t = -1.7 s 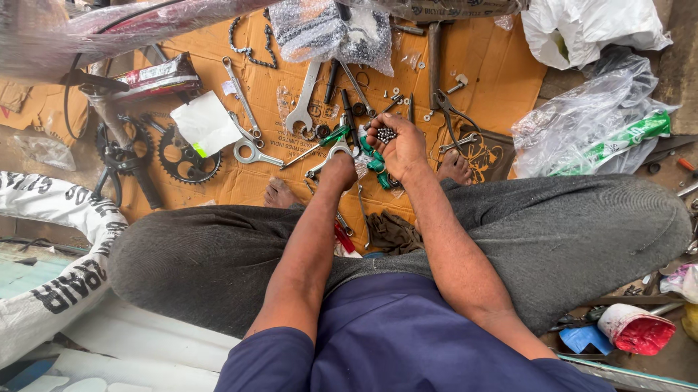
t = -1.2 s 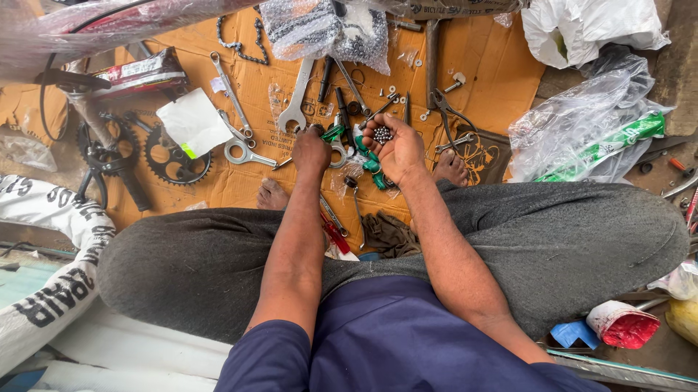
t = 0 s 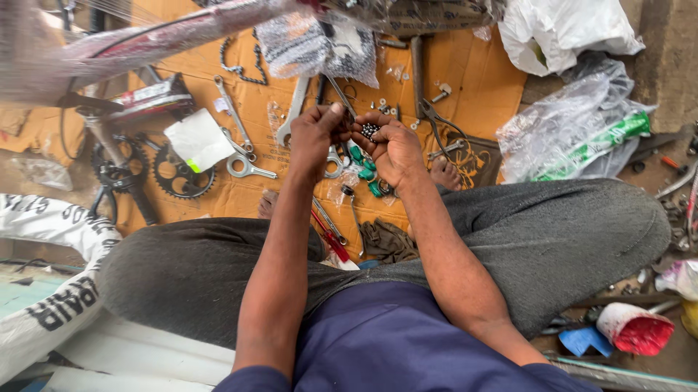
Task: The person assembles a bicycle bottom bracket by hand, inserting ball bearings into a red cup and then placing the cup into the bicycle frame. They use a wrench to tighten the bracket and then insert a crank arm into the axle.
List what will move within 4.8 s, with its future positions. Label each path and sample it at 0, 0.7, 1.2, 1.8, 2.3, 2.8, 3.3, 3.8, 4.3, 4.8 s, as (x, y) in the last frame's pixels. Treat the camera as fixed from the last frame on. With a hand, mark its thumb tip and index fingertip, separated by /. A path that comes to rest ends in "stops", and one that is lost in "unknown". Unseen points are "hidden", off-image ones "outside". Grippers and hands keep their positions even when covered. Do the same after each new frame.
dark bearing cup with red grease: (344, 126) (339, 143) (326, 142) (347, 143) (355, 141) (355, 139) (353, 141) (338, 154) (310, 109) (331, 91)
handful of steel ball bearings: (369, 131) (359, 147) (386, 134) (365, 138) (367, 138) (369, 136) (372, 133) (376, 131) (392, 98) (389, 99)
left hand: (337, 105)/(341, 116) (322, 124)/(334, 127) (316, 116)/(327, 131) (338, 122)/(346, 130) (349, 127)/(354, 128) (347, 124)/(354, 128) (345, 124)/(350, 130) (332, 115)/(343, 124) (328, 79)/(344, 92) (344, 87)/(357, 96)
right hand: (375, 132)/(367, 117) (352, 132)/(346, 131) (390, 107)/(381, 118) (368, 135)/(360, 128) (367, 134)/(366, 125) (366, 132)/(369, 125) (362, 132)/(366, 125) (379, 128)/(373, 114) (399, 99)/(386, 83) (378, 99)/(374, 90)

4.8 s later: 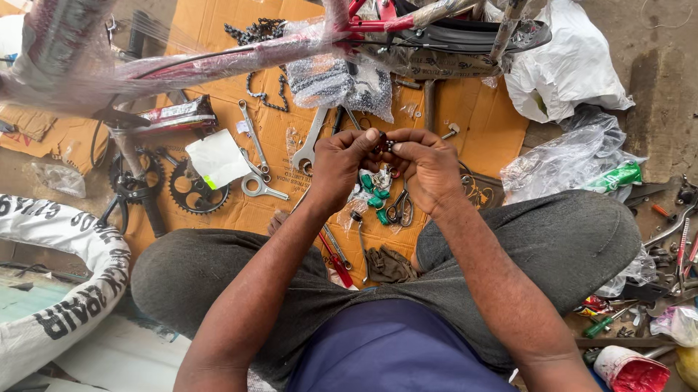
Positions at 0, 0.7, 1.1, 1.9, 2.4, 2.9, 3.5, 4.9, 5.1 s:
dark bearing cup with red grease: (382, 143) (386, 144) (382, 147) (378, 152) (379, 153) (381, 154) (371, 153) (375, 168) (358, 181)
handful of steel ball bearings: (409, 147) (404, 147) hidden hidden hidden (408, 149) (387, 154) (403, 155) (400, 159)
left hand: (372, 133)/(380, 141) (376, 139)/(382, 147) (376, 137)/(381, 148) (371, 135)/(376, 149) (372, 133)/(376, 150) (372, 134)/(375, 153) (353, 124)/(365, 146) (367, 145)/(360, 155) (348, 184)/(350, 186)

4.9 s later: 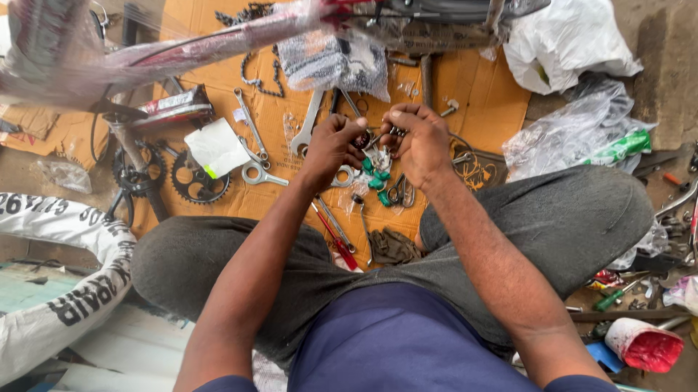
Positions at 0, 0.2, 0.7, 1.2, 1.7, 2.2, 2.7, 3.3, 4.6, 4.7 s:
dark bearing cup with red grease: (361, 139) (353, 161) (348, 172) (342, 184) (337, 195) stops
dark bearing cup with red grease: hidden (358, 131) (358, 131) (356, 114) (354, 97) (377, 102) (382, 106) stops
handful of steel ball bearings: (397, 131) (395, 135) (396, 134) (386, 137) (393, 116) (389, 116) hidden hidden (392, 118) (390, 116)
left hand: (361, 123)/(355, 135) (347, 167)/(349, 169) (341, 173)/(341, 174) (356, 133)/(353, 130) (353, 100)/(359, 94) (359, 102)/(365, 104) (375, 114)/(380, 111) (375, 115)/(381, 113) (362, 101)/(370, 112) (366, 106)/(374, 113)
right hand: (395, 116)/(395, 113) (390, 120)/(391, 119) (395, 115)/(390, 115) (387, 113)/(377, 121) (400, 110)/(389, 98) (396, 116)/(388, 104) (393, 114)/(392, 108) stops

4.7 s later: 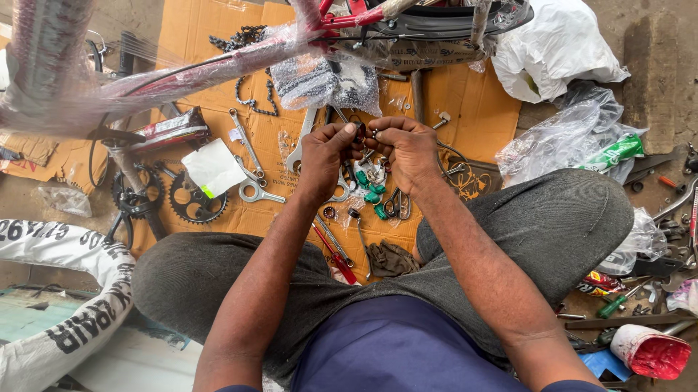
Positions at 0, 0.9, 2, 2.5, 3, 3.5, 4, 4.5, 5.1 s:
handful of steel ball bearings: (375, 133) hidden (372, 136) (369, 136) (370, 136) (371, 136) (372, 136) (371, 138) (388, 141)
left hand: (350, 126)/(359, 131) (356, 129)/(362, 130) (337, 115)/(351, 133) (354, 126)/(361, 134) (357, 125)/(361, 143) (350, 124)/(357, 140) stops

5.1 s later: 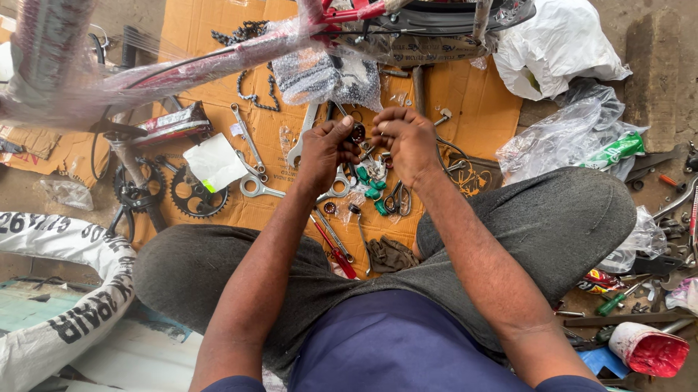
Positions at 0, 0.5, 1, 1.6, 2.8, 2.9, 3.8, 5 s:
dark bearing cup with red grease: (357, 133) hidden hidden hidden (335, 228) stops
dark bearing cup with red grease: (387, 160) (387, 160) hidden hidden (352, 120) (353, 119) (359, 123) (357, 126)
handful of steel ball bearings: (387, 134) (401, 136) (385, 138) (382, 125) (370, 121) (372, 123) hidden hidden
left hand: (349, 119)/(354, 131) (333, 210)/(332, 205) (384, 158)/(381, 152) (381, 140)/(379, 135) (345, 123)/(353, 118) (347, 125)/(354, 118) (351, 121)/(360, 125) (350, 119)/(359, 126)
right hand: (383, 125)/(382, 119) (397, 120)/(398, 118) (379, 119)/(377, 120) (386, 130)/(377, 113) (377, 121)/(373, 112) (378, 122)/(375, 113) (369, 126)/(373, 119) (371, 126)/(374, 117)

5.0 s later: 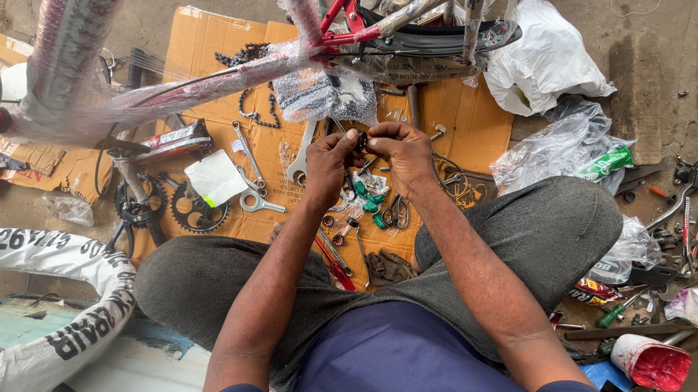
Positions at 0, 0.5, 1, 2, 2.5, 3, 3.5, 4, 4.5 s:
dark bearing cup with red grease: (360, 140) (353, 142) (360, 141) (358, 144) (359, 146) (353, 147) (354, 145) (352, 142) (371, 128)
left hand: (353, 134)/(361, 141) (345, 125)/(352, 143) (354, 134)/(359, 143) (352, 135)/(355, 144) (355, 135)/(358, 148) (348, 130)/(350, 146) (347, 131)/(353, 142) (341, 125)/(347, 140) (324, 159)/(316, 159)
right hand: (373, 141)/(376, 132) (384, 139)/(377, 131) (370, 141)/(372, 135) (374, 141)/(371, 135) (366, 144)/(371, 137) (376, 141)/(371, 135) (366, 144)/(370, 132) (359, 152)/(359, 129) (369, 134)/(366, 122)

